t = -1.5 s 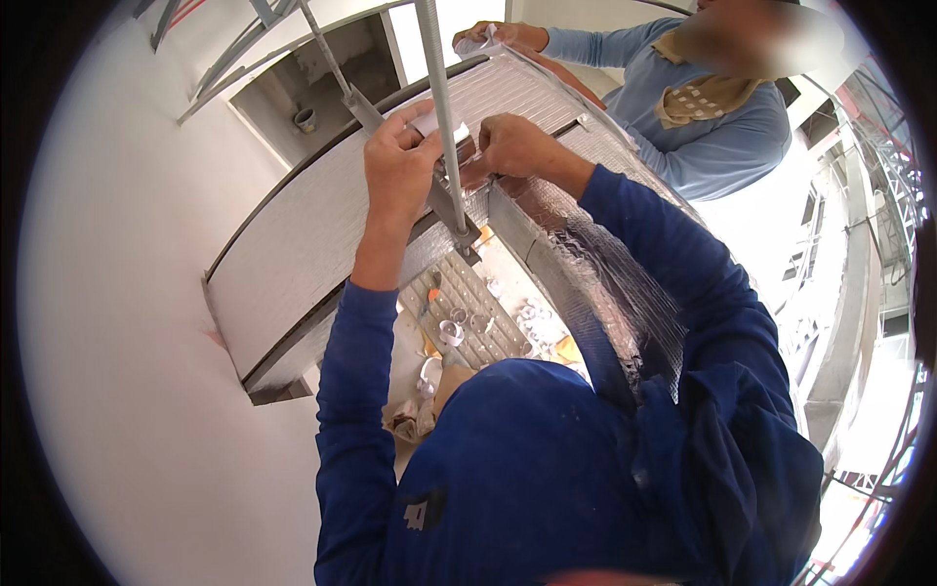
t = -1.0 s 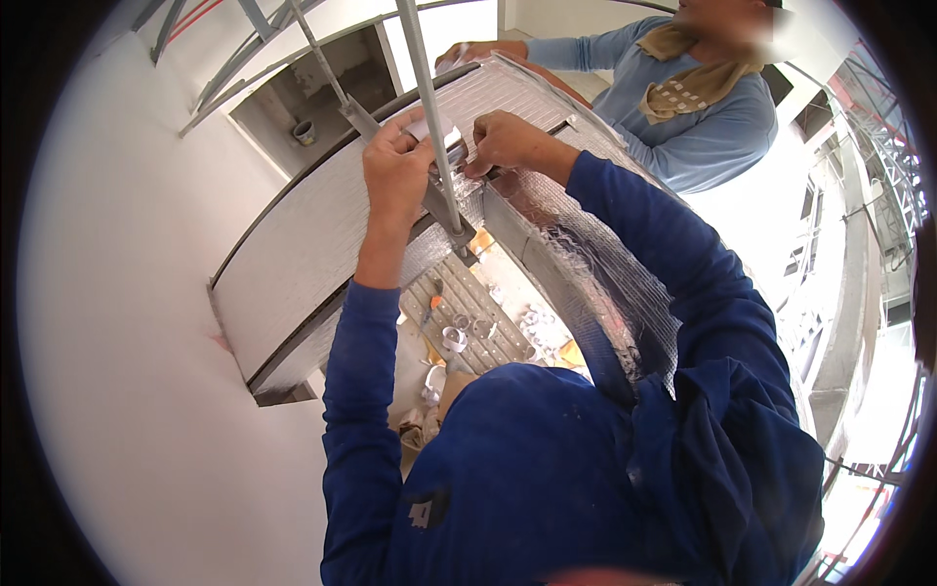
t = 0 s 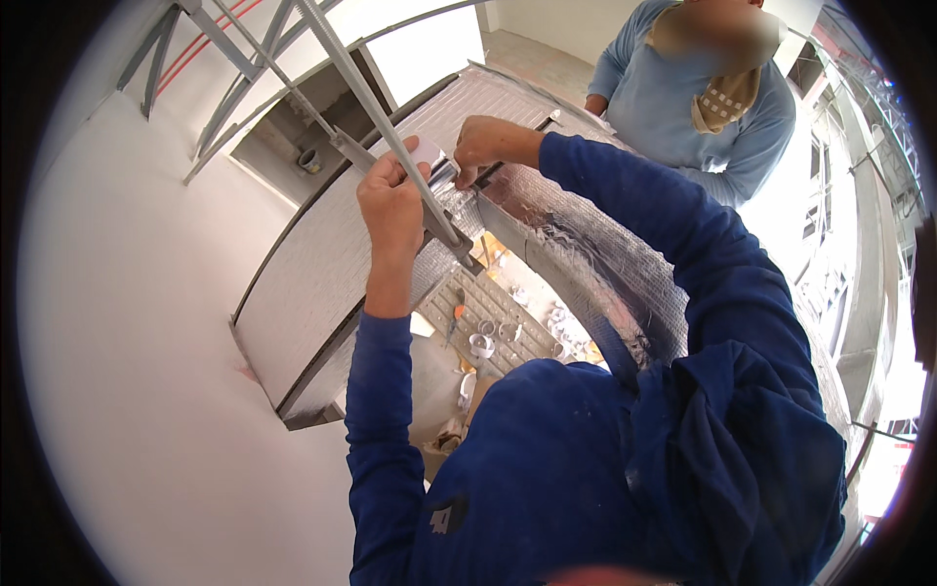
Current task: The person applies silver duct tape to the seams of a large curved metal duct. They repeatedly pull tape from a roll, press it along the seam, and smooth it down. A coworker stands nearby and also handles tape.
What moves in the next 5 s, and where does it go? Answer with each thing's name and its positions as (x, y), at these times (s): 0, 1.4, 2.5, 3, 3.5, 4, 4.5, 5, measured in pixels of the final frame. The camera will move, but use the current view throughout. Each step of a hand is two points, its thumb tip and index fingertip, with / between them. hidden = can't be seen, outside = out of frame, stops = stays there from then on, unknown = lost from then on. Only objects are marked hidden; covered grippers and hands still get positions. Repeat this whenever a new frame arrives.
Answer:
silver foil tape roll: (426, 166) (421, 166) (421, 171) (413, 167) (408, 167) (382, 151) (347, 191) (368, 273)
left hand: (424, 168)/(415, 142) (417, 167)/(404, 143) (412, 165)/(399, 141) (409, 167)/(396, 145) (406, 167)/(394, 147) (368, 155)/(357, 134) (322, 204)/(304, 180) (321, 277)/(320, 253)

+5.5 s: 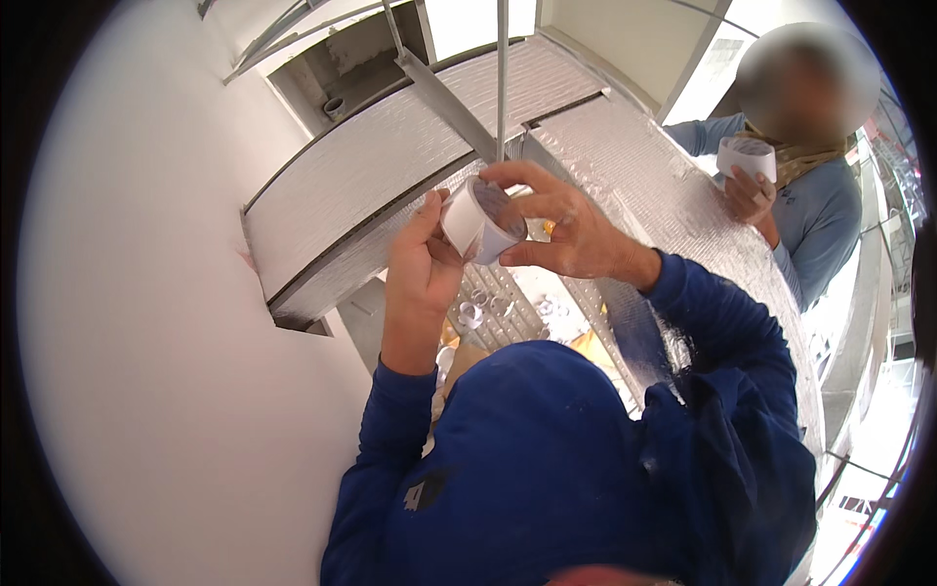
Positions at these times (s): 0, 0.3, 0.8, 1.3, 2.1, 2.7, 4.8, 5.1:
silver foil tape roll: (482, 221) (488, 208) (493, 212) (496, 217) (498, 207) (488, 206) stops
left hand: (422, 195)/(441, 189) (422, 208)/(437, 201) (483, 223)/(462, 193) (465, 218)/(462, 213) (496, 235)/(496, 221) (482, 230)/(475, 209) (477, 227)/(473, 216) (442, 217)/(422, 193)
right hand: (505, 263)/(498, 227) (508, 229)/(514, 224) (504, 230)/(512, 225) (504, 243)/(518, 229) (501, 239)/(514, 226) (502, 232)/(510, 221) (494, 238)/(513, 222) (504, 234)/(520, 218)

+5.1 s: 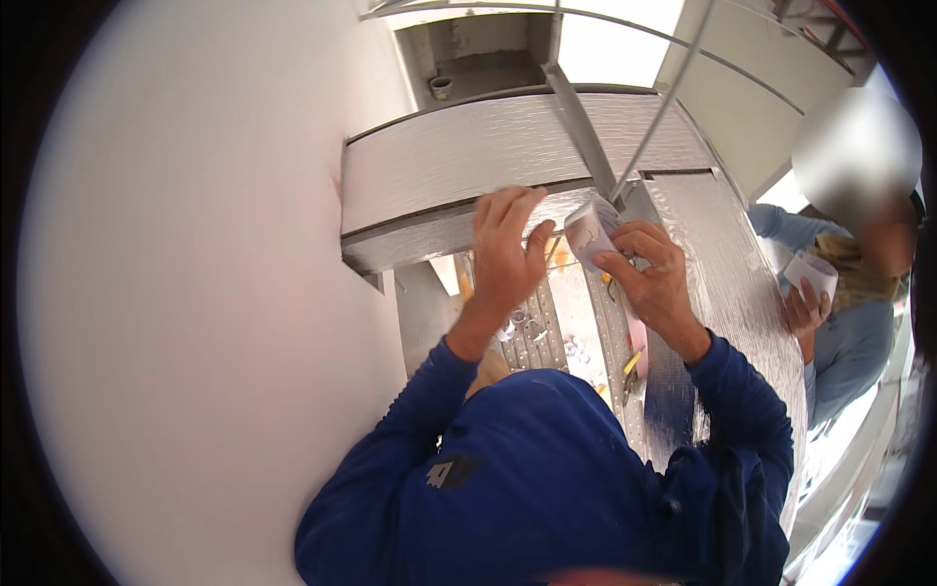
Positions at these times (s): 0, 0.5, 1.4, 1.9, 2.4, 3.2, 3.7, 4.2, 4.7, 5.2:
silver foil tape roll: (593, 231) (591, 235) (590, 231) (584, 235) (592, 235) (573, 206) (481, 97) (525, 187) (561, 274) (569, 245)
left hand: (546, 225)/(538, 196) (488, 208)/(485, 185) (476, 208)/(468, 179) (465, 208)/(465, 184) (454, 214)/(464, 183) (506, 200)/(508, 175) (447, 157)/(400, 121) (506, 201)/(493, 156) (537, 265)/(552, 195) (532, 229)/(537, 215)
right hand: (597, 262)/(615, 253) (593, 264)/(609, 256) (584, 260)/(597, 253) (581, 264)/(593, 257) (589, 262)/(605, 251) (576, 235)/(594, 227) (485, 119)/(505, 122) (527, 216)/(538, 206) (607, 241)/(564, 236) (577, 265)/(579, 259)

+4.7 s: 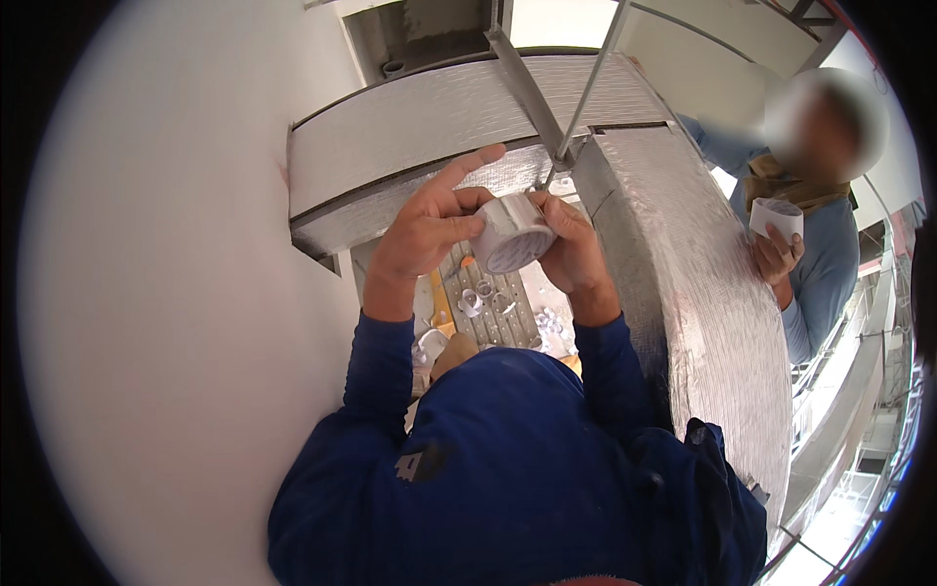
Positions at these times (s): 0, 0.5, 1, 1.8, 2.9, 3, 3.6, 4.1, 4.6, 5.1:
silver foil tape roll: (512, 233) (519, 203) (511, 207) (486, 213) (462, 205) stops
left hand: (484, 224)/(496, 154) (477, 189)/(482, 175) (484, 196)/(482, 192) (464, 184)/(467, 170) (446, 153)/(448, 153) (446, 151)/(448, 152) (441, 144)/(443, 150) (442, 146)/(441, 150) (440, 148)/(444, 147) (452, 145)/(442, 147)
right hand: (557, 195)/(513, 195) (528, 222)/(530, 217) (503, 234)/(518, 223) (484, 214)/(489, 221) (459, 183)/(465, 198) (459, 178)/(465, 196) (455, 173)/(467, 193) (454, 172)/(463, 190) stops

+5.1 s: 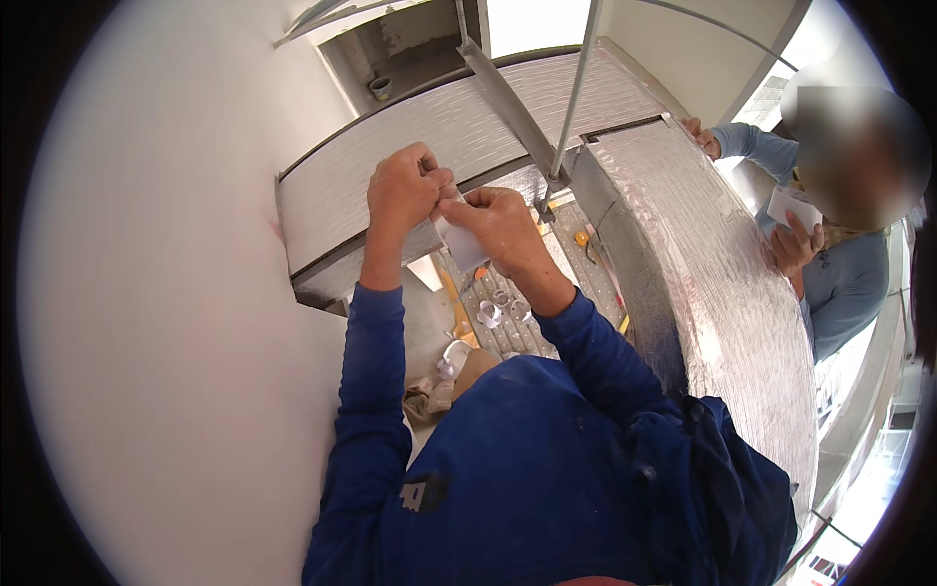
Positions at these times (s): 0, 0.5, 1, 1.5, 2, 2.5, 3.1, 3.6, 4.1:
silver foil tape roll: (463, 237) (468, 237) (472, 239) (472, 275) (470, 280) (465, 261) (472, 274) (469, 272) (463, 263)
left hand: (441, 175)/(432, 178) (420, 217)/(431, 184) (430, 213)/(438, 188) (435, 210)/(444, 187) (431, 210)/(446, 190) (429, 213)/(445, 191) (423, 220)/(443, 191) (446, 210)/(438, 192) (452, 204)/(439, 191)
right hand: (444, 206)/(453, 218) (451, 207)/(458, 219) (457, 206)/(461, 220) (458, 218)/(463, 232) (460, 219)/(469, 242) stops

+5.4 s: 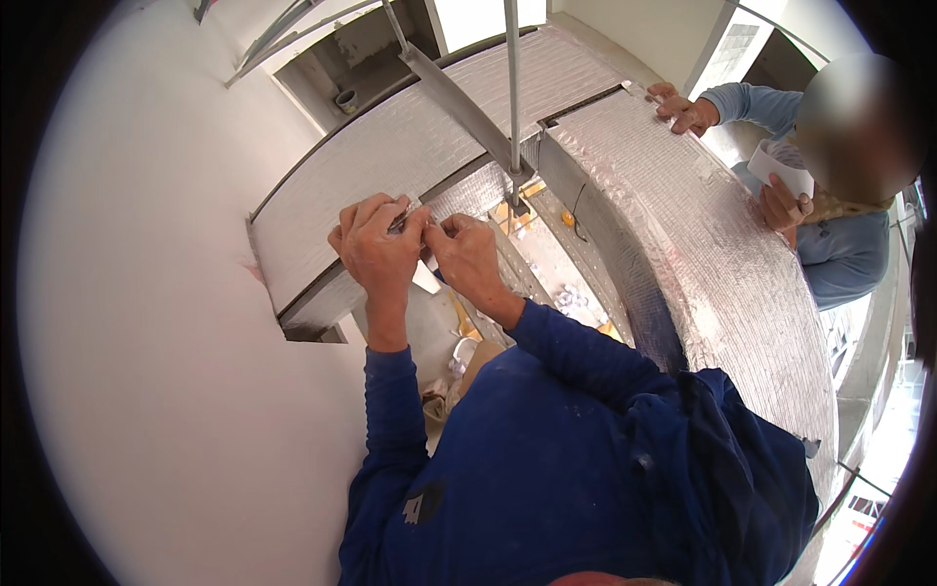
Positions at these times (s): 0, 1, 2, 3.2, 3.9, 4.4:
silver foil tape roll: (436, 267) hidden hidden (451, 280) (449, 283) (464, 281)
left hand: (421, 213)/(403, 205) (420, 210)/(406, 203) (419, 210)/(406, 202) (417, 217)/(407, 203) (400, 267)/(394, 254) (437, 262)/(444, 260)
right hand: (429, 225)/(437, 243) (429, 225)/(438, 242) (428, 224)/(440, 238) (429, 225)/(436, 220) (432, 230)/(439, 222) (432, 226)/(444, 216)

